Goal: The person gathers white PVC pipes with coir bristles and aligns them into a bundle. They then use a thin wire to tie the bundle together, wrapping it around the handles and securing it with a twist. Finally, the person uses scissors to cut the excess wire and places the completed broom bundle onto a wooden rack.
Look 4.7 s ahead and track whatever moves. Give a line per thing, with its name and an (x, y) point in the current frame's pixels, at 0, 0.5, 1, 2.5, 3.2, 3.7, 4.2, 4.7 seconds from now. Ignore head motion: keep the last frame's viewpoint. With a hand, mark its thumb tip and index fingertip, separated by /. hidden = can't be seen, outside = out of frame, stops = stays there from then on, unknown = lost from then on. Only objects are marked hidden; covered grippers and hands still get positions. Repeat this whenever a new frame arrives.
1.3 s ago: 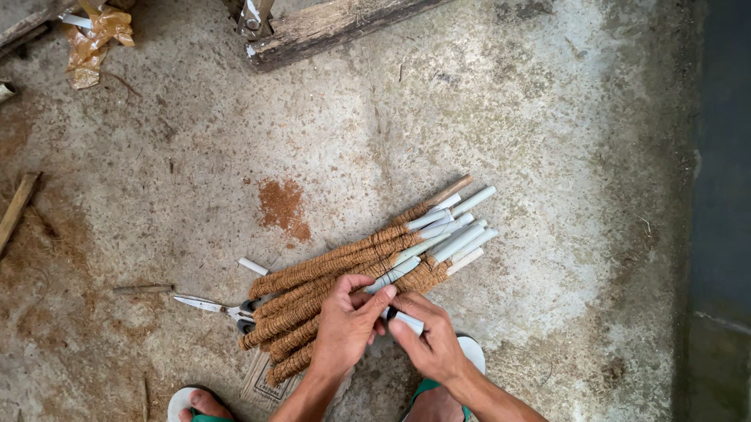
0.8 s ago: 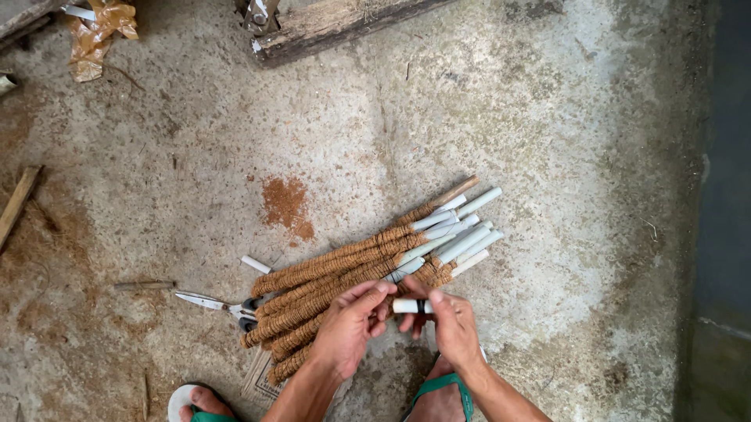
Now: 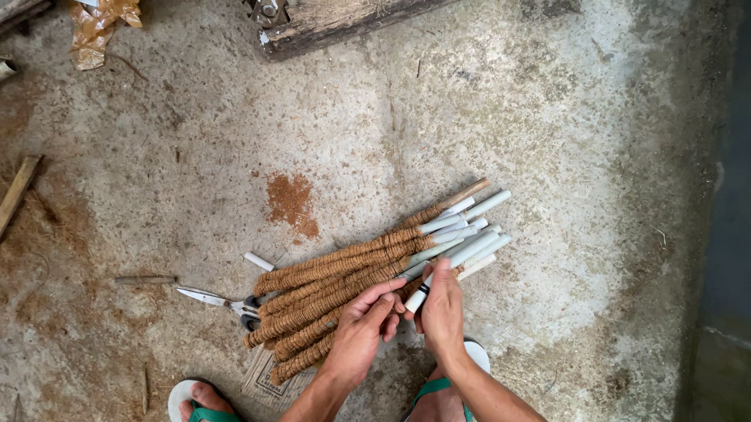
black-handled scissors: (231, 305) (231, 305) (231, 305) (231, 305) (215, 310) (207, 327) (259, 280) (387, 314)
short white pipe spool of black wire: (421, 293) (405, 289) (396, 301) (397, 290) (453, 347) (475, 359) (426, 386) (435, 316)
left hand: (390, 296)/(404, 283) (403, 306)/(400, 276) (403, 314)/(383, 296) (388, 288)/(389, 290) (214, 319)/(209, 302) (193, 331)/(195, 319) (253, 300)/(263, 322) (378, 321)/(407, 310)
right hand: (447, 260)/(417, 281) (405, 265)/(399, 295) (426, 253)/(394, 296) (411, 293)/(408, 273) (424, 345)/(428, 340) (442, 354)/(445, 345) (426, 386)/(397, 367) (418, 317)/(412, 277)

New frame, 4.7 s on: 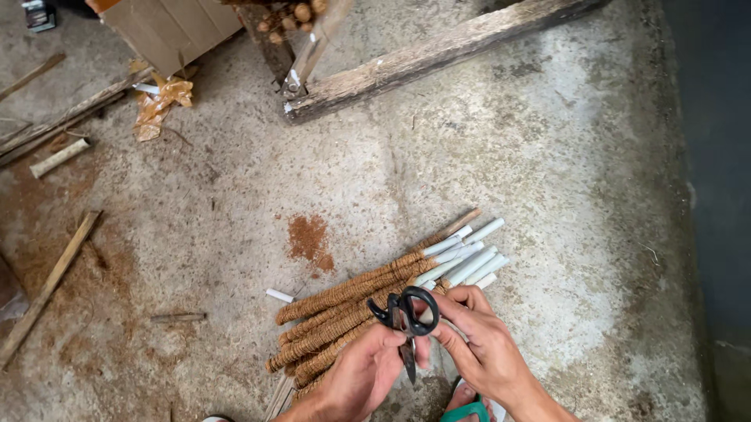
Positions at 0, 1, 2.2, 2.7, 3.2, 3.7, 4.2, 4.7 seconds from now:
bundle of coir-wrapped PVC pipes: (381, 300) (381, 300) (381, 300) (381, 300) (381, 300) (387, 305) (414, 281) (469, 152)
black-handled scissors: (406, 328) (395, 330) (433, 359) (446, 371) (538, 317) (527, 308) stops
short white pipe spool of black wire: (448, 328) (428, 275) (415, 282) (427, 342) hidden hidden hidden hidden
left hand: (399, 330)/(423, 321) (411, 310)/(425, 327) (433, 296)/(442, 290) (436, 360)/(443, 352) (422, 386)/(423, 378) (373, 301)/(347, 272) (385, 290)/(363, 277) (452, 143)/(410, 156)
right hand: (434, 330)/(426, 295) (478, 312)/(418, 277) (476, 360)/(427, 371) (451, 390)/(454, 365) (530, 338)/(557, 324) (387, 363)/(395, 343) (384, 352)/(408, 321) (488, 204)/(490, 163)

